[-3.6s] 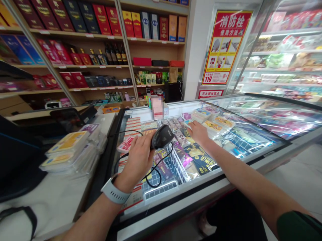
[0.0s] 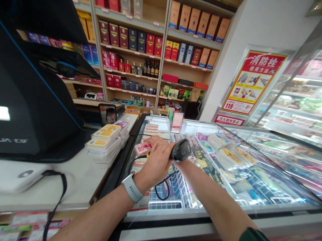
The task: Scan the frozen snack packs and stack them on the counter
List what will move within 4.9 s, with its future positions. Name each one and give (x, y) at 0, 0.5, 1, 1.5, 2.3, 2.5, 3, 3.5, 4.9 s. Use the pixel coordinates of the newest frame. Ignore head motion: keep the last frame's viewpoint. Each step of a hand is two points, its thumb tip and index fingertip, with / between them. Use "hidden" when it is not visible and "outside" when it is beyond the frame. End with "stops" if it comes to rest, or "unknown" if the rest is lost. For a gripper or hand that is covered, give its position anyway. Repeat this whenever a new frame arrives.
clear snack pack with red label: (150, 143) (158, 139) (179, 140) (193, 143) (191, 146) (192, 147) (192, 145) (192, 143) (195, 138)

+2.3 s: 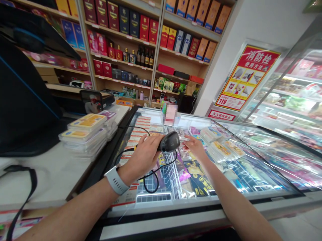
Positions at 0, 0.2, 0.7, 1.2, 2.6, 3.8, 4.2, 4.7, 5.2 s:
clear snack pack with red label: (183, 139) (183, 140) (184, 138) (183, 136) (186, 130) (207, 133) (207, 133) (204, 135) (201, 138)
right hand: (184, 142)/(184, 138) (186, 140)/(184, 137) (186, 142)/(186, 136) (188, 139)/(190, 137) (190, 135)/(192, 135) (204, 143)/(202, 140) (202, 140)/(201, 141) (190, 138)/(190, 141) (159, 133)/(157, 123)

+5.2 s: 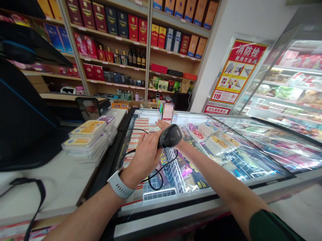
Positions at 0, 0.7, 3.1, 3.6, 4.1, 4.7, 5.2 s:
clear snack pack with purple label: (106, 120) (106, 120) hidden hidden hidden (173, 137) (177, 135)
right hand: (159, 133)/(156, 124) (126, 130)/(103, 114) unknown

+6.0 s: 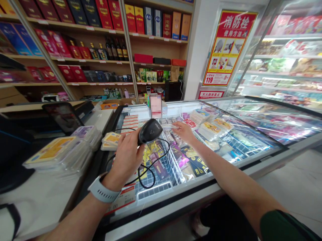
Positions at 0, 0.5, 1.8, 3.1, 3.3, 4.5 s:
clear snack pack with purple label: (168, 127) (170, 126) (172, 118) (172, 119) (175, 117) (186, 119)
right hand: (173, 130)/(172, 127) (176, 129)/(176, 125) (178, 121)/(182, 118) (179, 122)/(182, 118) (182, 120)/(184, 116) (191, 125)/(191, 123)

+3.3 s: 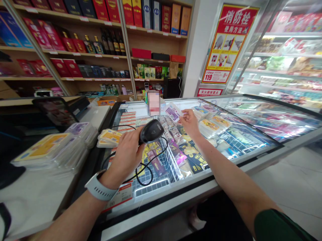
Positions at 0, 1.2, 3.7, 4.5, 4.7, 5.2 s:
clear snack pack with purple label: (173, 113) (185, 116) (186, 118) stops
right hand: (180, 117)/(183, 113) (189, 122)/(189, 120) unknown

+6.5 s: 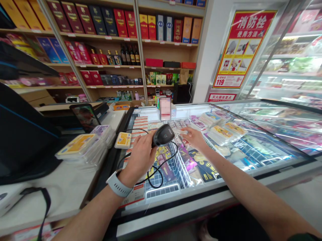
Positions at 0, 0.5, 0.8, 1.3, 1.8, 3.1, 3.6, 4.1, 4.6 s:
clear snack pack with yellow label: (182, 133) (183, 130) (184, 128) (183, 124) (185, 121) (184, 121) (185, 121) (201, 115) (200, 121)
right hand: (181, 135)/(180, 132) (188, 132)/(188, 129) (190, 133)/(189, 124) (190, 128)/(190, 123) (190, 126)/(192, 124) (189, 125)/(191, 124) (191, 124)/(193, 122) (206, 120)/(206, 116) (205, 126)/(202, 123)

